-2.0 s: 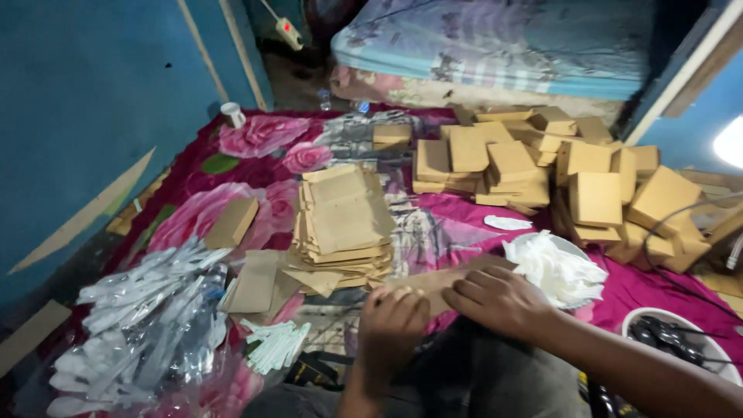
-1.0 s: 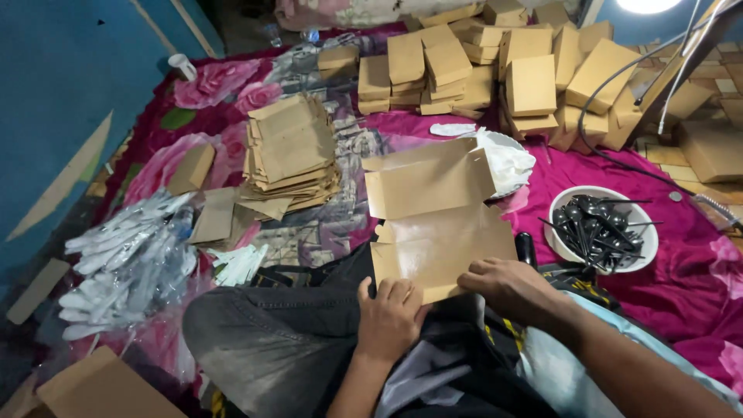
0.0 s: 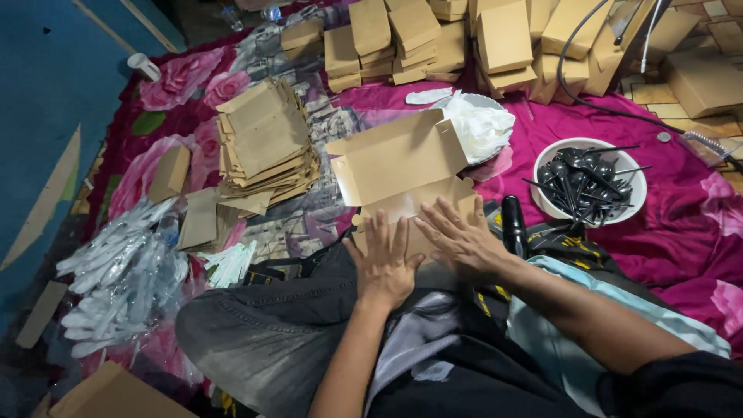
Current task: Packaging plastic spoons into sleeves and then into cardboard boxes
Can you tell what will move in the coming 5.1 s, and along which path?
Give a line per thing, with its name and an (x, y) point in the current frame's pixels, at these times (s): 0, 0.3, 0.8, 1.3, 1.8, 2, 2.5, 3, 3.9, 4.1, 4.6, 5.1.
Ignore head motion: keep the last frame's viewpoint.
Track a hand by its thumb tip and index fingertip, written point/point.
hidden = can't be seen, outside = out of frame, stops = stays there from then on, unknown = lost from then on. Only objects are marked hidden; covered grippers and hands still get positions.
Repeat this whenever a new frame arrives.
brown cardboard box blank: (403, 189) (404, 188) (402, 189) (415, 192) (407, 197) (397, 197) (397, 200) (391, 201) (408, 196) (401, 200) stops
left hand: (422, 254)/(402, 217) (413, 261)/(386, 221) (393, 265)/(347, 237) (396, 263)/(381, 267) (412, 275)/(404, 257) (410, 273)/(406, 255) (409, 275)/(405, 256) (406, 277)/(402, 262) (406, 275)/(405, 267) (405, 272)/(401, 262) (402, 271)/(397, 260) (400, 270)/(394, 259)
right hand: (431, 254)/(417, 223) (449, 248)/(429, 228) (455, 247)/(441, 225) (413, 277)/(396, 254) (425, 301)/(409, 264) (450, 260)/(443, 221) (448, 260)/(446, 220) (419, 226)/(421, 179) (428, 255)/(414, 226) (440, 279)/(428, 238) (452, 237)/(450, 198) (461, 224)/(467, 177)

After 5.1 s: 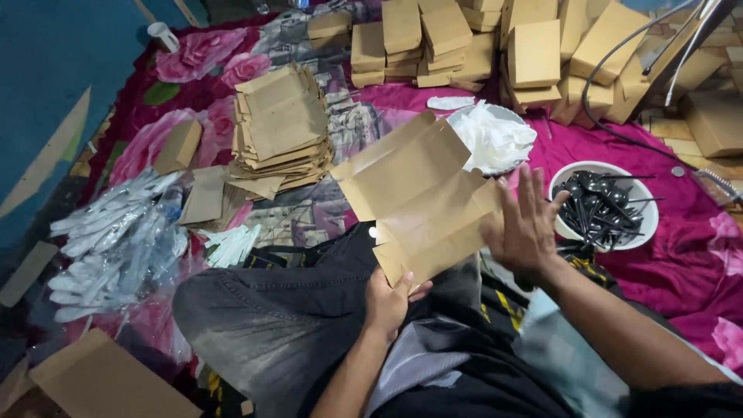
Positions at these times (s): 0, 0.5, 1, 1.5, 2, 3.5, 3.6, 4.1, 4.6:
brown cardboard box blank: (418, 200) (417, 192) (422, 225) (437, 223) (422, 228) (428, 221) (427, 221) (385, 231) (364, 255)
left hand: (411, 270)/(405, 260) (394, 273)/(389, 252) (386, 254)/(379, 253) (400, 265)/(394, 255) (391, 263)/(384, 249) (383, 257)/(374, 248) (378, 258)/(378, 248) (317, 253)/(326, 233) (418, 219)/(419, 222)
right hand: (478, 232)/(491, 186) (450, 266)/(434, 247) (455, 238)/(451, 227) (405, 312)/(392, 264) (432, 267)/(431, 219) (402, 289)/(390, 240) (387, 306)/(373, 255) (496, 205)/(493, 183) (449, 247)/(436, 220)

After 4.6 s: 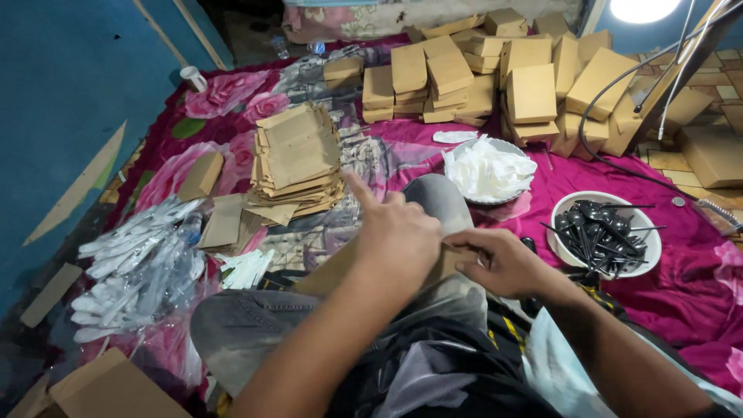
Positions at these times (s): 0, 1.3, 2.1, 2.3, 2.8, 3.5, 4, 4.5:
brown cardboard box blank: (377, 269) (431, 229) (430, 228) (425, 226) (409, 227) stops
left hand: (427, 234)/(428, 238) (428, 248)/(430, 235) (407, 296)/(389, 296) (398, 292)/(380, 274) (403, 286)/(396, 282) (402, 293)/(400, 282) (402, 292)/(397, 275) (404, 292)/(400, 276)
right hand: (456, 264)/(444, 238) (469, 300)/(450, 280) (412, 324)/(404, 287) (399, 343)/(379, 294) (434, 285)/(429, 241) (416, 305)/(407, 254) (444, 268)/(443, 223) (431, 285)/(424, 238)

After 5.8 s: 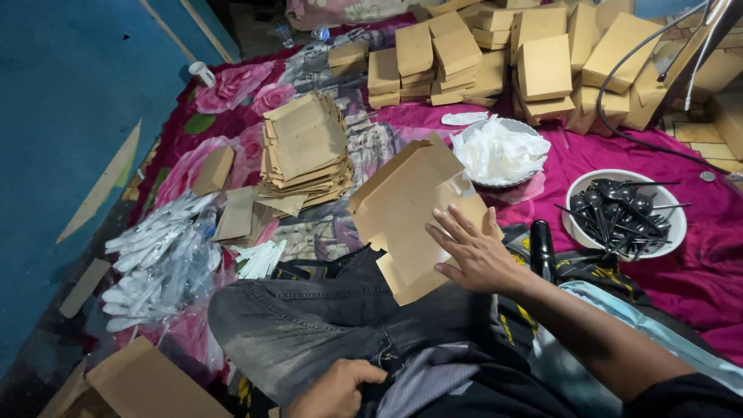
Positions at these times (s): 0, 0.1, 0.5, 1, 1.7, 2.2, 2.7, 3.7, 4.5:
brown cardboard box blank: (420, 217) (421, 218) (417, 219) (417, 219) (420, 221) (419, 215) (419, 215) (454, 250) (442, 246)
left hand: (354, 392)/(388, 384) (364, 392)/(376, 393) (373, 389)/(389, 377) (380, 390)/(392, 383) (341, 323)/(336, 329) (438, 298)/(435, 282) (429, 297)/(429, 293) (407, 265)/(420, 251) (429, 287)/(418, 249)
right hand: (435, 267)/(427, 225) (435, 267)/(428, 226) (436, 268)/(428, 227) (436, 269)/(428, 228) (436, 270)/(428, 230) (441, 262)/(432, 229) (444, 260)/(433, 233) (475, 257)/(476, 248) (472, 253)/(467, 216)

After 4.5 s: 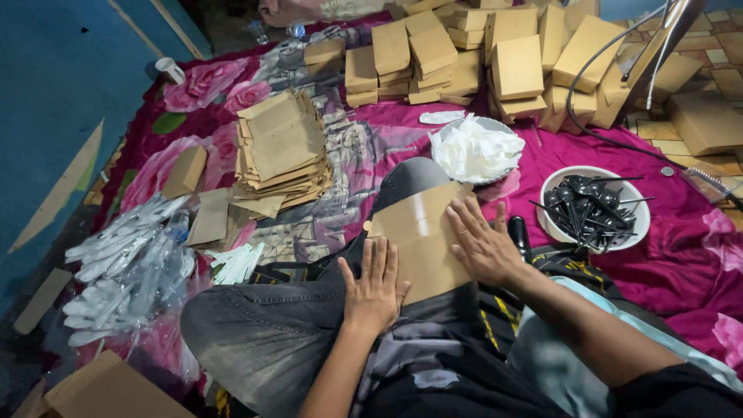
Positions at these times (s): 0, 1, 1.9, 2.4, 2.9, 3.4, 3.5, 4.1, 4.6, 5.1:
brown cardboard box blank: (423, 242) (437, 238) (454, 230) (436, 235) (444, 231) (439, 227) (438, 226) (438, 226) (433, 218) (432, 219)
left hand: (411, 283)/(399, 246) (373, 253)/(363, 219) (425, 250)/(410, 231) (404, 253)/(390, 248) (386, 259)/(378, 247) (397, 262)/(401, 255) (396, 271)/(406, 261) (409, 267)/(394, 241) (402, 263)/(395, 246) (412, 268)/(403, 251)
right hand: (451, 248)/(446, 212) (469, 217)/(487, 172) (450, 229)/(438, 223) (433, 286)/(420, 238) (432, 310)/(421, 240) (440, 291)/(433, 232) (440, 287)/(433, 231) (442, 302)/(427, 239) (438, 269)/(433, 241) (431, 271)/(430, 222)

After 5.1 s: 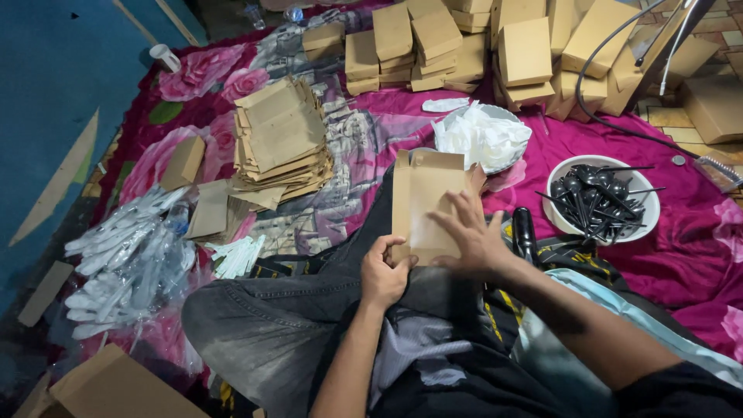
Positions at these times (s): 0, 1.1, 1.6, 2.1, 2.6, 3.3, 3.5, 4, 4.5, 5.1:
brown cardboard box blank: (433, 209) (426, 208) (414, 210) (419, 210) (435, 212) (438, 211) (436, 211) (434, 209) (399, 205) (406, 202)
left hand: (413, 259)/(403, 241) (416, 262)/(399, 239) (360, 257)/(335, 236) (398, 244)/(393, 246) (422, 246)/(422, 251) (421, 247)/(423, 260) (422, 249)/(423, 262) (418, 254)/(420, 263) (387, 247)/(381, 247) (416, 248)/(409, 257)
right hand: (432, 262)/(431, 212) (431, 265)/(429, 203) (460, 261)/(442, 216) (432, 273)/(425, 236) (441, 257)/(445, 245) (431, 261)/(440, 210) (430, 264)/(436, 211) (432, 265)/(435, 206) (449, 283)/(433, 258) (437, 247)/(436, 216)

